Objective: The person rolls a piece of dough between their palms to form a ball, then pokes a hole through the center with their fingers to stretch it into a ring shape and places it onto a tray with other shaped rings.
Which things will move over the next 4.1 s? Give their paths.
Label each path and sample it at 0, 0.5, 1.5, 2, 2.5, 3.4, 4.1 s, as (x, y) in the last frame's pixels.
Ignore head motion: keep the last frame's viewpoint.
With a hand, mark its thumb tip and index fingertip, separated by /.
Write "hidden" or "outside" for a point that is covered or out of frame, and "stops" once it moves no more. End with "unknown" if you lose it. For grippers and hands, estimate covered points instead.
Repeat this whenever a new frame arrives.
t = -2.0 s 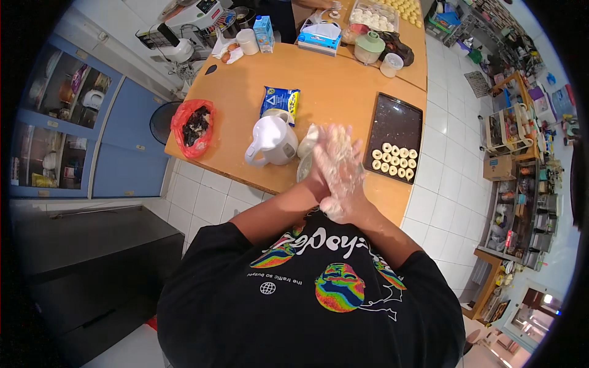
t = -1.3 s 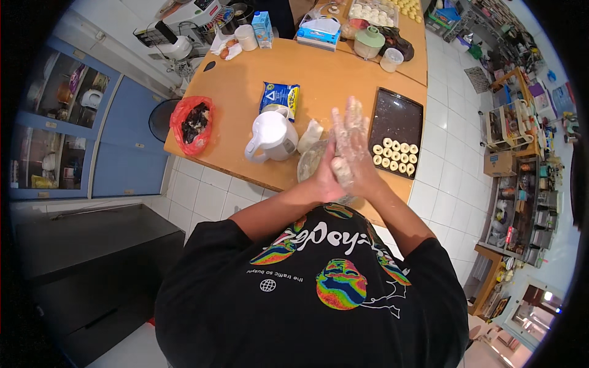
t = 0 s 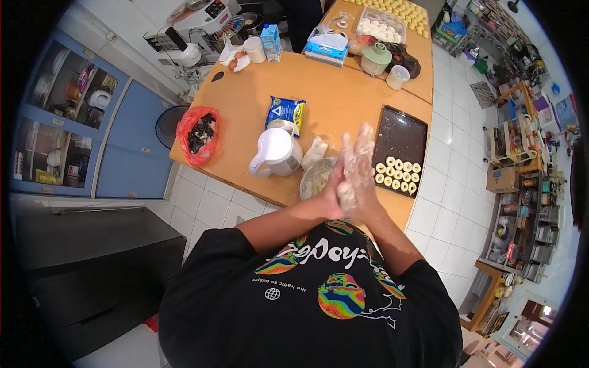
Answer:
left hand: (335, 146)/(364, 148) (320, 153)/(350, 143) (319, 143)/(364, 143) (319, 142)/(355, 137) (305, 145)/(346, 136) (306, 142)/(349, 134) (319, 145)/(359, 139)
right hand: (339, 182)/(348, 140) (325, 203)/(331, 155) (347, 172)/(351, 125) (320, 205)/(323, 144) (322, 216)/(318, 161) (332, 198)/(334, 148) (332, 218)/(334, 163)

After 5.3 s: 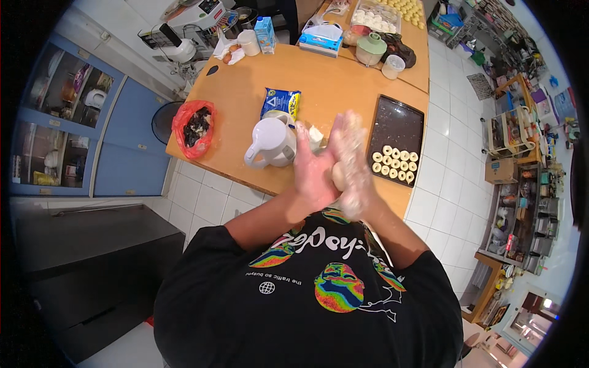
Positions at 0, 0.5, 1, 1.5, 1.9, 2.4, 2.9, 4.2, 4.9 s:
left hand: (298, 127)/(344, 118) (326, 147)/(347, 123) (324, 164)/(338, 121) (299, 131)/(340, 118) (304, 130)/(340, 123) (305, 127)/(350, 120) (308, 137)/(335, 113) (300, 126)/(349, 118) (318, 128)/(355, 126)
right hand: (334, 191)/(335, 127) (327, 177)/(335, 124) (327, 198)/(329, 130) (317, 204)/(313, 142) (311, 195)/(309, 139) (320, 164)/(325, 110) (307, 180)/(312, 121) (326, 190)/(335, 136) (326, 198)/(333, 136)

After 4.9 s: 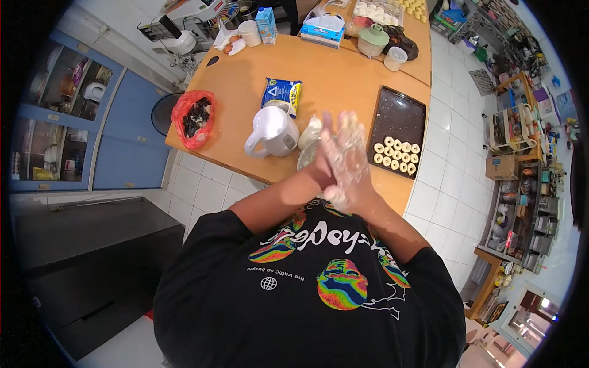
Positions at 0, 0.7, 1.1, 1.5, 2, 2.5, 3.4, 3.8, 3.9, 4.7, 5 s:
small piece of pale dough: hidden hidden hidden hidden (328, 154) (289, 161) (291, 152) (295, 129) (293, 126) stops
left hand: (322, 115)/(359, 115) (319, 123)/(353, 114) (326, 126)/(356, 127) (316, 119)/(352, 119) (295, 121)/(341, 115) (256, 138)/(293, 130) (264, 122)/(301, 121) (260, 98)/(311, 95) (257, 93)/(309, 89) unknown
right hand: (330, 185)/(338, 122) (327, 156)/(340, 105) (320, 180)/(324, 129) (314, 182)/(320, 127) (377, 157)/(392, 107) (326, 172)/(333, 158) (331, 163)/(338, 156) (298, 157)/(306, 132) (289, 158)/(302, 128) (292, 153)/(300, 132) (287, 153)/(295, 133)

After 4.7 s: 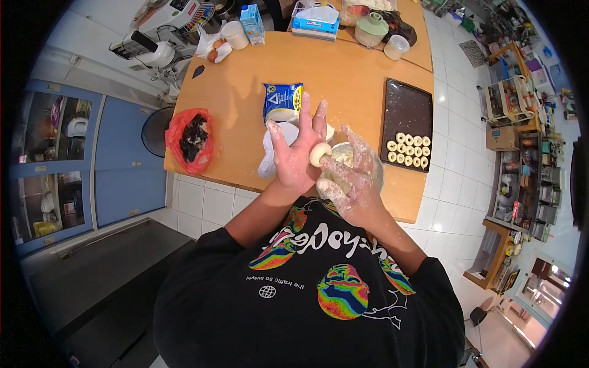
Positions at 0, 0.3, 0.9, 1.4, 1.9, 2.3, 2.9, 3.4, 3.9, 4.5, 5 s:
small piece of pale dough: (320, 155) (315, 156) (316, 159) (319, 161) (317, 168) (318, 169) (324, 166) (324, 168) stops
right hand: (321, 186)/(326, 160) (315, 187)/(319, 162) (314, 189)/(318, 163) (316, 193)/(319, 166) (321, 194)/(319, 175) (320, 197)/(321, 173) (326, 190)/(327, 167) (328, 192)/(327, 172) (329, 193)/(326, 174) (329, 193)/(329, 172) (332, 194)/(330, 173)

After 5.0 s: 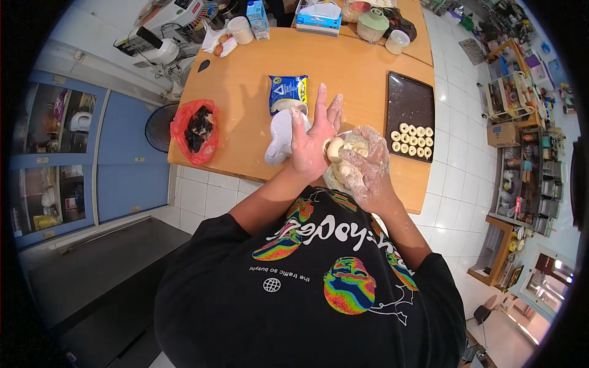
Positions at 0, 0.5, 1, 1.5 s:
right hand: (341, 173)/(339, 152) (334, 173)/(336, 150) stops

